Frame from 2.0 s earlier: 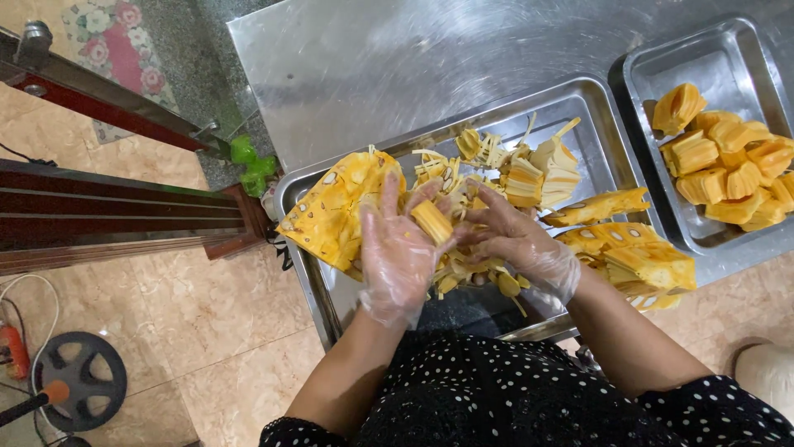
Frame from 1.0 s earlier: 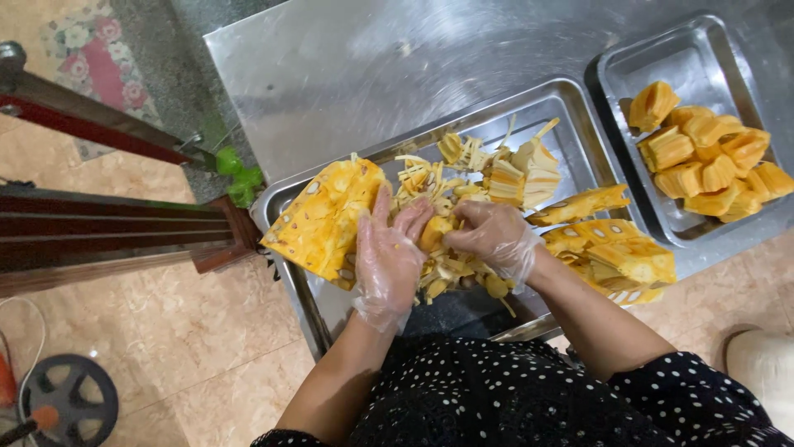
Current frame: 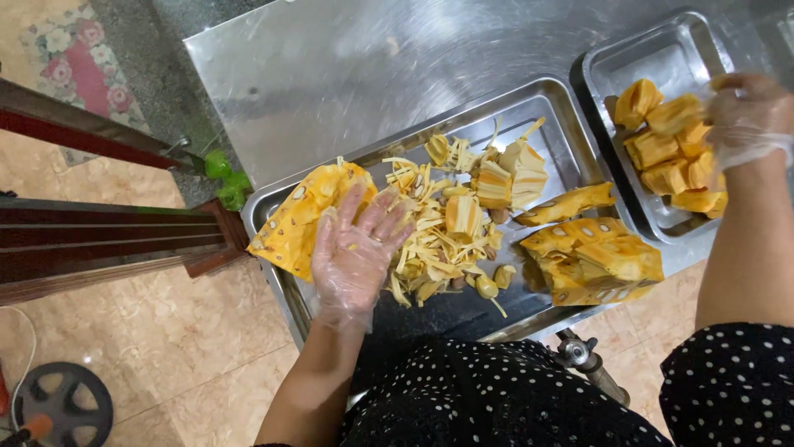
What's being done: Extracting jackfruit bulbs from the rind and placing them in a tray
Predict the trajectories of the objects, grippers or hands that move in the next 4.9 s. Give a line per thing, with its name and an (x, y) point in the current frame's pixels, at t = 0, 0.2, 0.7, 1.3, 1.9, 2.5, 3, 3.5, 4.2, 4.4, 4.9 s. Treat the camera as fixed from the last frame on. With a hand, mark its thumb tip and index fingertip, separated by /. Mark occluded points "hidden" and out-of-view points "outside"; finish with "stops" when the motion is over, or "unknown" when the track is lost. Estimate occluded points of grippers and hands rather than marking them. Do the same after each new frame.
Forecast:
jackfruit bulb with pale fibers: (462, 216) (462, 216) (452, 207) (430, 239) (425, 231) (423, 238) (404, 243) (410, 240) (411, 243) (417, 248) (419, 263)
left hand: (328, 213)/(362, 185) (329, 218)/(364, 188) (362, 217)/(379, 195) (434, 254)/(391, 184) (453, 250)/(382, 180) (450, 248)/(369, 193) (405, 255)/(359, 202) (412, 243)/(372, 203) (421, 243)/(389, 213) (417, 248)/(384, 212) (400, 265)/(413, 220)
right hand: (726, 93)/(708, 81) (698, 116)/(697, 69) (432, 236)/(456, 190) (449, 272)/(438, 188) (450, 234)/(442, 217) (452, 232)/(439, 222) (470, 217)/(463, 210) (432, 251)/(442, 253) (438, 245)/(447, 242) (446, 239)/(450, 243) (472, 197)/(488, 202)

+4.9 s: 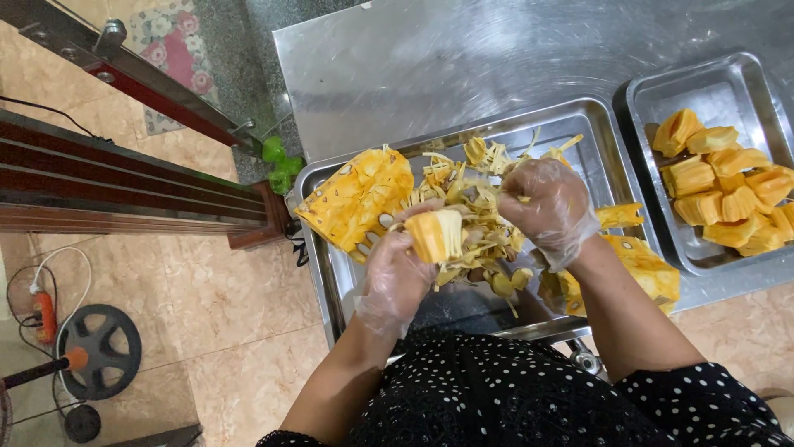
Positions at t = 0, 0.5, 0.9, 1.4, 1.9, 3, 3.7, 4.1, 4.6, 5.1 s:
jackfruit bulb with pale fibers: (434, 235) (432, 218) (435, 219) (436, 223) (444, 244) (434, 224) (437, 239) (433, 225) stops
left hand: (417, 233)/(435, 199) (417, 216)/(417, 199) (422, 218)/(417, 198) (427, 226)/(425, 199) (442, 248)/(444, 204) (449, 236)/(424, 203) (447, 248)/(431, 205) (439, 242)/(425, 200) (447, 237)/(426, 202) (445, 231)/(425, 201)
right hand: (494, 193)/(508, 200) (465, 222)/(474, 225) (460, 225)/(459, 223) (472, 219)/(463, 230) (494, 189)/(501, 194) (464, 228)/(470, 232) (487, 185)/(503, 207) (461, 234)/(468, 230) (462, 229)/(469, 229) (462, 233)/(467, 236)

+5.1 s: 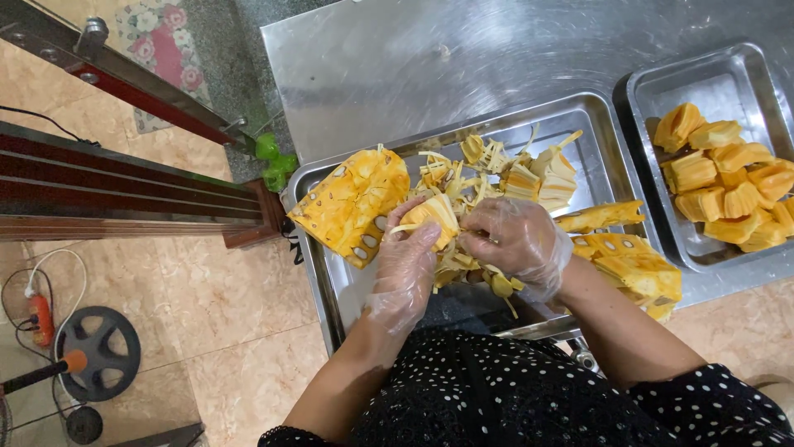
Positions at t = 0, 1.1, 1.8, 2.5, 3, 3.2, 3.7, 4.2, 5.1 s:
jackfruit bulb with pale fibers: (432, 221) (431, 234) (425, 217) (429, 219) (428, 225) (429, 231) (434, 230) (437, 240) (445, 252)
left hand: (444, 229)/(423, 198) (427, 234)/(424, 201) (425, 216)/(424, 194) (432, 217)/(424, 195) (415, 221)/(427, 204) (415, 226)/(428, 214) (426, 221)/(432, 208) (434, 222)/(430, 215) (437, 219)/(450, 235)
right hand: (461, 230)/(466, 234) (484, 210)/(487, 215) (451, 235)/(461, 228) (461, 224)/(467, 227) (468, 225)/(476, 222) (479, 215)/(479, 221) (466, 226)/(473, 231) (460, 248)/(453, 238) (476, 237)/(471, 232)

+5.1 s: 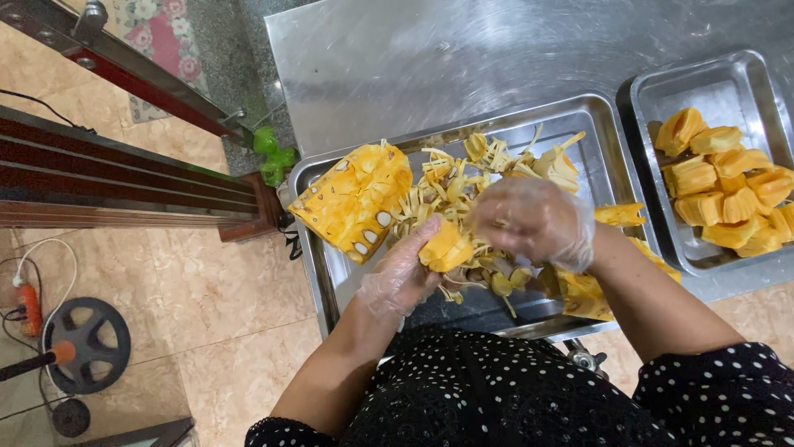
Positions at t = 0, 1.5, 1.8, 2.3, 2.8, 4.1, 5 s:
jackfruit bulb with pale fibers: (445, 247) (451, 254) (447, 253) (443, 254) (442, 252) (434, 215) (407, 197)
left hand: (439, 214)/(451, 230) (455, 221)/(459, 247) (458, 220)/(464, 240) (451, 221)/(459, 242) (447, 222)/(455, 242) (426, 227)/(433, 179) (385, 197)/(442, 194)
right hand: (477, 233)/(472, 228) (472, 261)/(482, 252) (466, 255)/(482, 246) (459, 259)/(476, 247) (459, 255)/(472, 249) (482, 230)/(462, 185) (495, 194)/(487, 201)

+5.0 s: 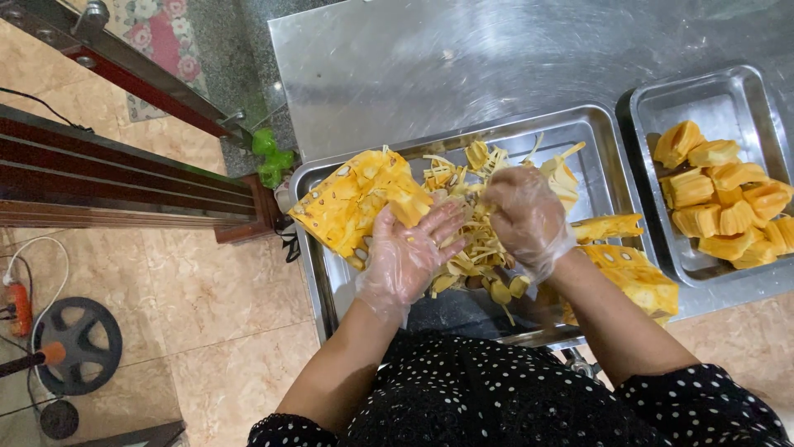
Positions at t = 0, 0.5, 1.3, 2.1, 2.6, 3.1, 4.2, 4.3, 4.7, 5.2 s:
jackfruit bulb with pale fibers: (408, 201) (433, 209) (425, 207) (434, 210) (431, 209) (421, 201) (474, 232) (475, 238) (538, 216) (779, 140)
left hand: (386, 201)/(442, 199) (418, 215)/(428, 186) (402, 199)/(447, 205) (421, 207)/(445, 203) (426, 207)/(434, 200) (395, 196)/(451, 202) (495, 263)/(468, 220) (494, 272)/(465, 224) (484, 260)/(427, 194) (443, 230)/(453, 218)
right hand: (496, 201)/(487, 207) (463, 217)/(440, 186) (448, 223)/(451, 203) (455, 225)/(457, 211) (458, 224)/(454, 220) (466, 225)/(469, 201) (468, 246)/(475, 213) (466, 256)/(469, 221) (533, 233)/(524, 205) (783, 137)/outside

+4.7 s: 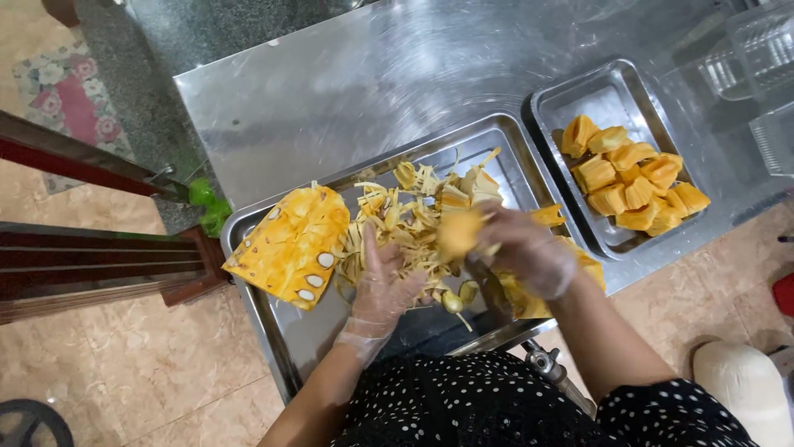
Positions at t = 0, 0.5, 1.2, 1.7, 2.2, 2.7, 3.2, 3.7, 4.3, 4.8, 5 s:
jackfruit bulb with pale fibers: (458, 232) (658, 119) (653, 132) (645, 150) stops
jackfruit bulb with pale fibers: (453, 200) (453, 200) (453, 200) (455, 217) (435, 234) (411, 259) (411, 264) (411, 262) (398, 256) (383, 243) (390, 248)
left hand: (428, 278)/(363, 224) (381, 257)/(392, 242) (348, 264)/(379, 248) (360, 272)/(372, 253) (430, 253)/(408, 212) (405, 256)/(399, 235) (411, 259)/(404, 237) (409, 256)/(401, 234) (390, 256)/(388, 224) (385, 251)/(371, 229) (406, 259)/(391, 223)
right hand: (464, 245)/(452, 219) (661, 116)/(689, 107) (617, 121)/(600, 102) (466, 224)/(425, 179) (442, 251)/(428, 180) (428, 261)/(415, 208) (435, 264)/(407, 210) (435, 262)/(402, 210) (426, 236)/(424, 228) (403, 244)/(404, 222) (408, 238)/(413, 226)

